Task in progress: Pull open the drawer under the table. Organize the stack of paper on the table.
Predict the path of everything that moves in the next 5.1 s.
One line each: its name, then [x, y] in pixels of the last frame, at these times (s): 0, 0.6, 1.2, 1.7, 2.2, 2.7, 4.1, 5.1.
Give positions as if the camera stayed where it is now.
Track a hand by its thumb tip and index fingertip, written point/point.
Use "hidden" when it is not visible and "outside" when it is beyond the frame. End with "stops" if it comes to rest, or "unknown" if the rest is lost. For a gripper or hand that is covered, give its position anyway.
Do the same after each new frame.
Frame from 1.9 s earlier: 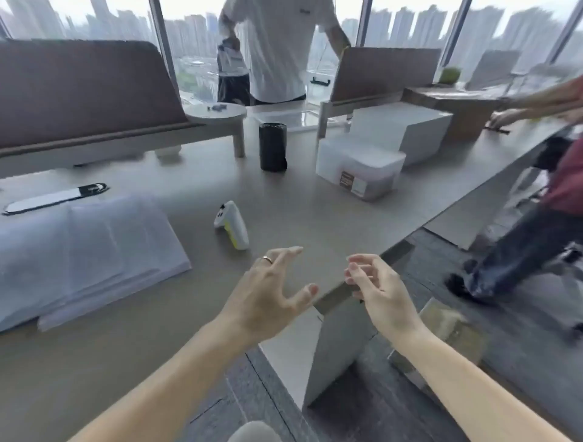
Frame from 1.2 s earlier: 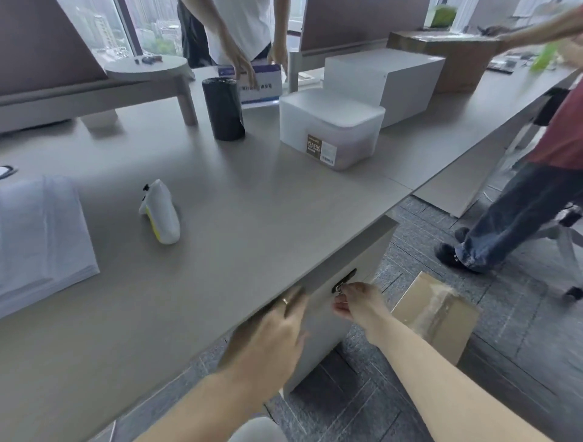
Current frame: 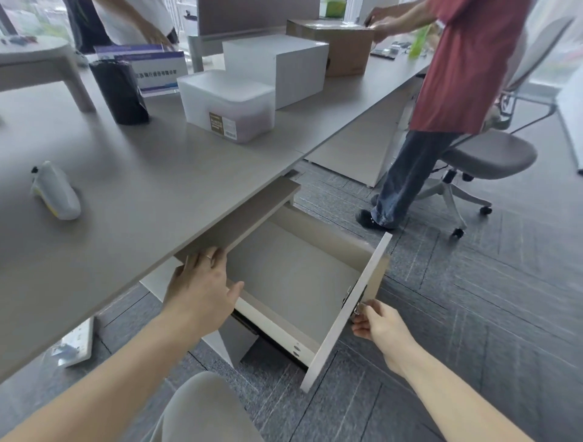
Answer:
grey cabinet drawer: [305, 290] [289, 290] hidden hidden hidden hidden hidden hidden
left hand: [240, 281]/[220, 253] [247, 255]/[239, 208] outside outside outside outside unknown
right hand: [363, 308]/[355, 314] [365, 229]/[367, 227] outside outside outside outside outside outside

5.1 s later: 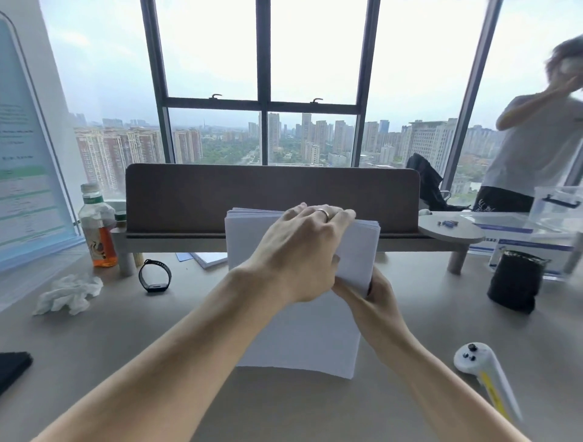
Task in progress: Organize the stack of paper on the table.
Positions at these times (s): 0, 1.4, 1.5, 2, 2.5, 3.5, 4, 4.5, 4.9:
stack of white paper: [301, 296] [282, 283] [279, 292] [288, 290] [280, 301] [293, 316] [292, 309] [292, 306] [297, 315]
left hand: [339, 245]/[355, 196] [232, 286]/[239, 268] [232, 300]/[240, 280] [227, 277]/[213, 251] [227, 267]/[236, 256] [225, 323]/[229, 301] [223, 320]/[227, 307] [228, 325]/[232, 317] [230, 324]/[239, 300]
right hand: [331, 280]/[333, 263] [324, 283]/[328, 274] [318, 299]/[321, 287] [328, 306]/[328, 293] [351, 280]/[372, 252] [357, 320]/[352, 306] [353, 318]/[349, 303] [349, 329]/[348, 313] [364, 332]/[361, 306]

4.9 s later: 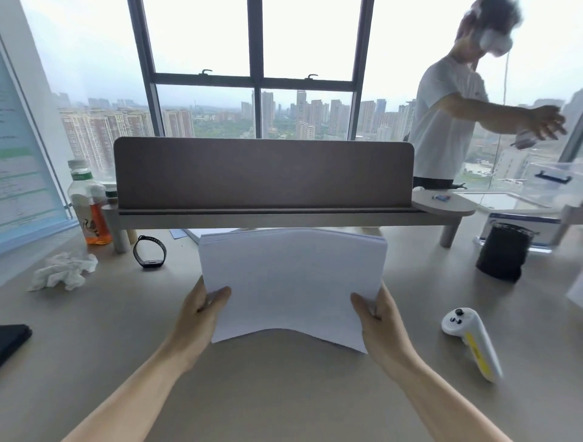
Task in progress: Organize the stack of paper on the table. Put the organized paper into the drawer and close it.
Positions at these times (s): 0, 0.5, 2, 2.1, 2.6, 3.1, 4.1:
stack of white paper: [291, 284] [558, 284] outside outside outside outside outside
left hand: [225, 293]/[234, 271] [424, 256]/[433, 232] outside outside outside outside outside
right hand: [356, 298]/[353, 274] outside outside outside outside outside outside

